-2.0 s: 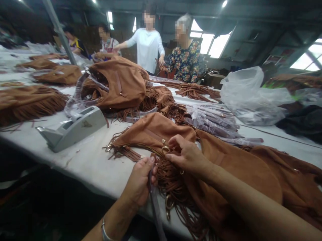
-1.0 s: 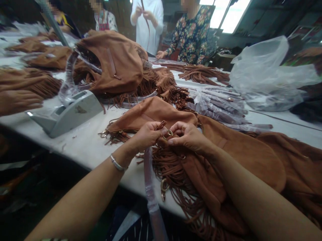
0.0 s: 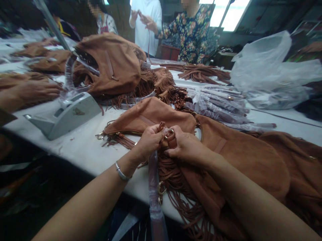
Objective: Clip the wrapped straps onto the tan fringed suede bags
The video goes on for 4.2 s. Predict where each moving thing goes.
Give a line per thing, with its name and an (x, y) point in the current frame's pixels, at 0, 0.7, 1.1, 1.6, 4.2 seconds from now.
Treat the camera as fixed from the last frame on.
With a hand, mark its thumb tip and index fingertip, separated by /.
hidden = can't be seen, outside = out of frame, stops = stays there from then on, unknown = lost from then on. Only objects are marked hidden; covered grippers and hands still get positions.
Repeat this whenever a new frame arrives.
tan fringed suede bag: (236, 167) (249, 163) (251, 167) (254, 169) (241, 163)
plastic-wrapped strap: (154, 187) (140, 169) (139, 171) (128, 128) (110, 140)
left hand: (171, 130)/(165, 135) (191, 128)/(182, 132) (184, 123)/(181, 131) (189, 133)/(188, 134) (168, 147)/(164, 151)
right hand: (167, 152)/(170, 136) (182, 141)/(187, 136) (186, 138)/(189, 137) (187, 136)/(192, 137) (176, 145)/(179, 146)

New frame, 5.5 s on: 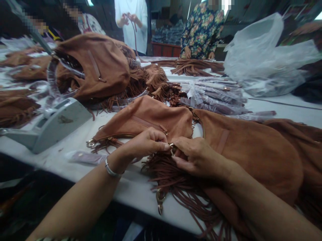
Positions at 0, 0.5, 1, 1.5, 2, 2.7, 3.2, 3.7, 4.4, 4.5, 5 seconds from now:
tan fringed suede bag: (247, 161) (253, 159) (261, 164) (251, 155) (226, 144) (235, 140) outside outside (296, 176) (295, 177) (272, 165)
plastic-wrapped strap: (93, 158) (94, 159) (128, 163) (132, 162) (127, 149) (121, 163) (193, 118) (221, 115) (168, 138) (164, 146) (139, 138)
left hand: (172, 148)/(166, 151) (173, 140)/(167, 145) (174, 148)/(167, 150) (173, 151)/(172, 149) (100, 156)/(119, 158) (83, 132)/(90, 131) (197, 143)/(185, 152) (223, 116)/(201, 111) (209, 108)/(207, 116) (204, 111)/(205, 119) (196, 137)/(192, 135)
right hand: (177, 156)/(178, 154) (175, 147)/(180, 145) (179, 159)/(181, 159) (171, 167)/(173, 159) (174, 172)/(170, 165) (171, 177)/(161, 178) (259, 102)/(210, 106) (229, 119)/(206, 121) (217, 120)/(207, 118) (232, 109)/(217, 106) (208, 124)/(202, 131)

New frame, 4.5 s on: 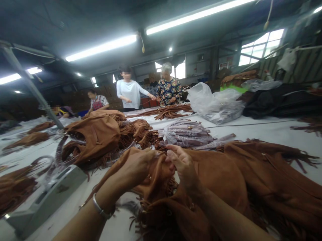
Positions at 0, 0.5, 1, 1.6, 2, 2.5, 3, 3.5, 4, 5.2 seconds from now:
tan fringed suede bag: (209, 191) (208, 186) (214, 191) (212, 197) (212, 196) (206, 193) (204, 198) (211, 202) (216, 200) (212, 200)
plastic-wrapped strap: (133, 191) (121, 189) (127, 189) (130, 196) (135, 194) (140, 192) (137, 219) (138, 215) (132, 211) (128, 219)
left hand: (155, 159)/(158, 163) (164, 176)/(163, 175) (156, 173)/(158, 177) (146, 154)/(151, 159) (169, 166)/(171, 168) (149, 151)/(151, 154) (164, 156)/(160, 164) (165, 159)/(163, 163) (167, 160)/(163, 161) (162, 167)/(158, 176)
right hand: (166, 155)/(163, 153) (165, 165)/(166, 170) (168, 153)/(169, 149) (166, 149)/(165, 149) (170, 152)/(171, 152) (169, 151)/(170, 156) (163, 160)/(166, 165) (165, 165)/(161, 163) (164, 170)/(167, 164) (167, 166)/(172, 165)

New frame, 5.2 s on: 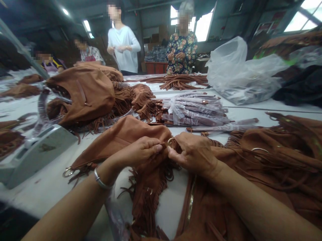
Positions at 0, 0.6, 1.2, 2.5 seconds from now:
tan fringed suede bag: (231, 204) (228, 205) (227, 206) (222, 204)
plastic-wrapped strap: (112, 204) (104, 200) (101, 203) (99, 193)
left hand: (164, 147)/(157, 157) (165, 149)/(159, 157) (165, 147)/(161, 154) (174, 140)/(168, 148)

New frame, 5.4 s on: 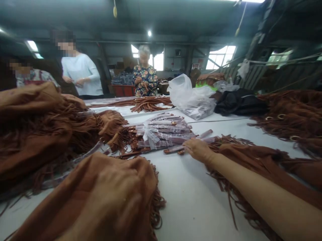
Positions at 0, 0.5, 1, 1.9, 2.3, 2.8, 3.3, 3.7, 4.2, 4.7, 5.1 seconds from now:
tan fringed suede bag: (93, 191) (93, 191) (93, 191) (93, 191) (93, 191) (103, 194) (195, 205) (193, 201) outside hidden hidden
plastic-wrapped strap: (189, 145) (189, 145) (189, 145) (170, 204) (166, 207) (176, 198) (186, 217) (196, 238) outside outside outside
right hand: (186, 147)/(185, 148) (174, 142)/(174, 143) unknown

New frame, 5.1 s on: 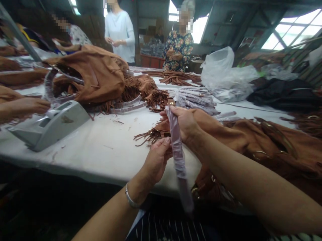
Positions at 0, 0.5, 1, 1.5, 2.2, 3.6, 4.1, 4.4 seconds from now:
tan fringed suede bag: (219, 137) (219, 137) (219, 137) (219, 137) (207, 138) (206, 129) (209, 132) (210, 133)
plastic-wrapped strap: (178, 155) (173, 133) (161, 137) (165, 139) (173, 145) (165, 147) (168, 149) (169, 152)
left hand: (170, 137)/(174, 139) (158, 155)/(157, 135) (120, 123)/(130, 123) (161, 143)/(159, 148) (162, 148)/(158, 153) (166, 132)/(162, 137) (170, 135)/(167, 141) (173, 136)/(169, 139)

